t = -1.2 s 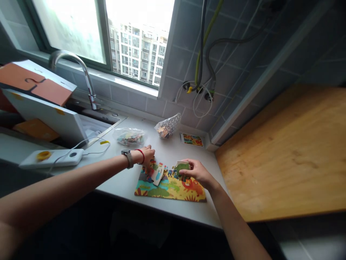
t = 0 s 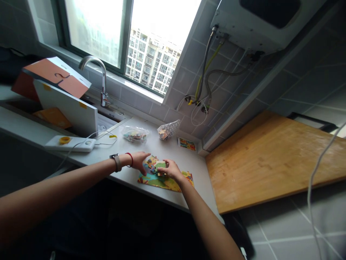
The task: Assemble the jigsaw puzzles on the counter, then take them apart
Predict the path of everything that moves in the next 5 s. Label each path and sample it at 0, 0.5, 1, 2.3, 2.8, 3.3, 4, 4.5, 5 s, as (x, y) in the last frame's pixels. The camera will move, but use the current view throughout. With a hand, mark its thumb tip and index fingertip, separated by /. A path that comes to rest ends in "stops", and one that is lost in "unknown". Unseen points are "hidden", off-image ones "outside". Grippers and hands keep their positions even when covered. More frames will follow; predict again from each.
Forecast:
colorful animal jigsaw puzzle: (164, 181) (164, 181) (164, 181) (164, 181) (164, 181) (164, 181) (164, 181) (156, 161) (158, 160)
green-topped bunch of puzzle pieces: (161, 167) (154, 165) (158, 153) stops
left hand: (144, 176)/(151, 155) (138, 190)/(152, 160) (142, 178)/(152, 162) (174, 179)/(176, 165) (173, 178)/(176, 166) (173, 178)/(179, 158) (173, 180)/(176, 152) (171, 174)/(176, 159) (174, 167)/(177, 159)
right hand: (157, 171)/(161, 161) (150, 171)/(153, 157) (168, 165)/(171, 159) (184, 160)/(184, 156) (180, 179)/(181, 170) (187, 160)/(189, 158) (178, 160)/(177, 158) (188, 155)/(188, 155) (186, 157)/(186, 155)

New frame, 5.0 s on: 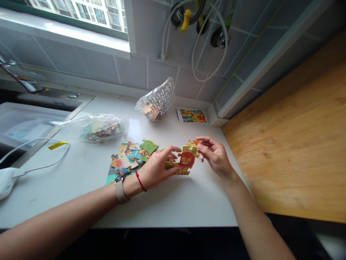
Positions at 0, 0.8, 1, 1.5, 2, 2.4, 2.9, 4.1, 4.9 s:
colorful animal jigsaw puzzle: (151, 160) (154, 161) (155, 161) (159, 164) (153, 165) (152, 164) (140, 174) (145, 170) (165, 176)
left hand: (180, 168)/(181, 153) (179, 163)/(178, 151) (179, 162)/(176, 150) (182, 168)/(177, 151) (180, 162)/(179, 150) (181, 165)/(179, 145) (162, 166)/(169, 148) (146, 193)/(152, 167) (164, 195)/(174, 159)
right hand: (198, 146)/(196, 139) (201, 140)/(202, 138) (197, 148)/(194, 153) (193, 162)/(197, 166) (193, 155)/(200, 161) (193, 156)/(192, 160) (200, 141)/(199, 140) (196, 147)/(205, 155) (196, 164)/(189, 161)

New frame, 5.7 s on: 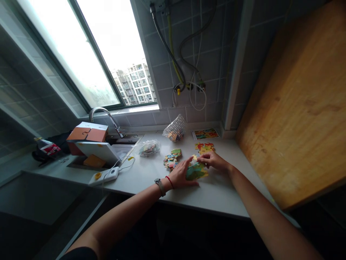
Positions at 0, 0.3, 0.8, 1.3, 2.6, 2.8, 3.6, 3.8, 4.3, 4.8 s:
colorful animal jigsaw puzzle: (195, 169) (194, 167) (189, 165) (182, 169) (183, 171) (182, 171) (180, 175) (183, 176) (183, 174) (180, 177)
left hand: (198, 186)/(195, 157) (194, 171)/(194, 163) (194, 164)/(191, 160) (193, 157)/(192, 151) (185, 174)/(187, 172) (178, 184)/(182, 176) (177, 184)/(178, 175) (175, 184)/(176, 176) (174, 184)/(173, 170) (174, 186)/(174, 173)
right hand: (196, 159)/(198, 163) (199, 154)/(199, 156) (197, 156)/(199, 159) (204, 147)/(208, 149) (200, 156)/(200, 157) (187, 172)/(187, 163) (194, 155)/(196, 153) (180, 178)/(182, 171) (178, 182)/(182, 172) (178, 171)/(189, 166)

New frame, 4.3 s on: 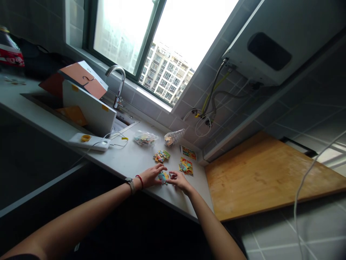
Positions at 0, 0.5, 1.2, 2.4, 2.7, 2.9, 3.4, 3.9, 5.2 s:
colorful animal jigsaw puzzle: (164, 176) (162, 177) (162, 181) (176, 166) stops
green-topped bunch of puzzle pieces: (165, 155) (165, 155) (165, 155) (165, 155) (165, 155) (165, 155) (165, 156) (180, 161) hidden
left hand: (162, 182)/(167, 171) (161, 184)/(166, 174) (161, 184)/(169, 175) (136, 157)/(140, 157) (132, 162)/(137, 160) (135, 164)/(138, 162) (165, 165)/(165, 150) (181, 166)/(182, 162) (154, 175)/(157, 171)
right hand: (164, 181)/(168, 174) (171, 174)/(177, 173) (163, 176)/(163, 171) (164, 166)/(160, 175) (171, 170)/(166, 174) (177, 179)/(169, 190) (185, 177)/(187, 173) (185, 163)/(185, 160) (230, 239)/(241, 233)

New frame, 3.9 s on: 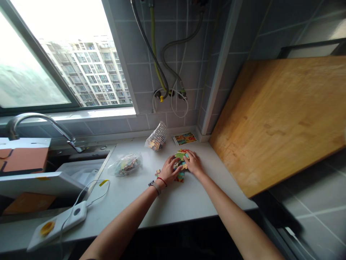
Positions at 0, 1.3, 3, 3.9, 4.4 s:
black smartphone with charging cable: (276, 213) (276, 213) (281, 239) (290, 240) outside
left hand: (181, 166)/(179, 159) (154, 202)/(156, 194) (156, 206)/(157, 200) (155, 204)/(156, 199) (191, 258)/(197, 244)
right hand: (184, 156)/(184, 152) (271, 221)/(281, 206) (290, 250)/(290, 246) outside/(287, 231) outside

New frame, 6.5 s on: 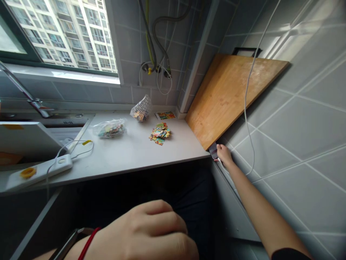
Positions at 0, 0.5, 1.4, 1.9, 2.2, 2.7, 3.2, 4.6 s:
left hand: outside/(197, 256) (158, 168)/(160, 166) (165, 137)/(165, 128) (159, 134)/(164, 129) (151, 140)/(157, 137) (135, 156)/(143, 146) (126, 157)/(133, 142) (175, 143)/(177, 140)
right hand: (216, 145)/(213, 146) (217, 154)/(219, 147) (180, 139)/(176, 138) (176, 136)/(173, 138) (172, 138)/(169, 139) (166, 133)/(164, 131) (161, 121)/(162, 120) (186, 142)/(183, 137)

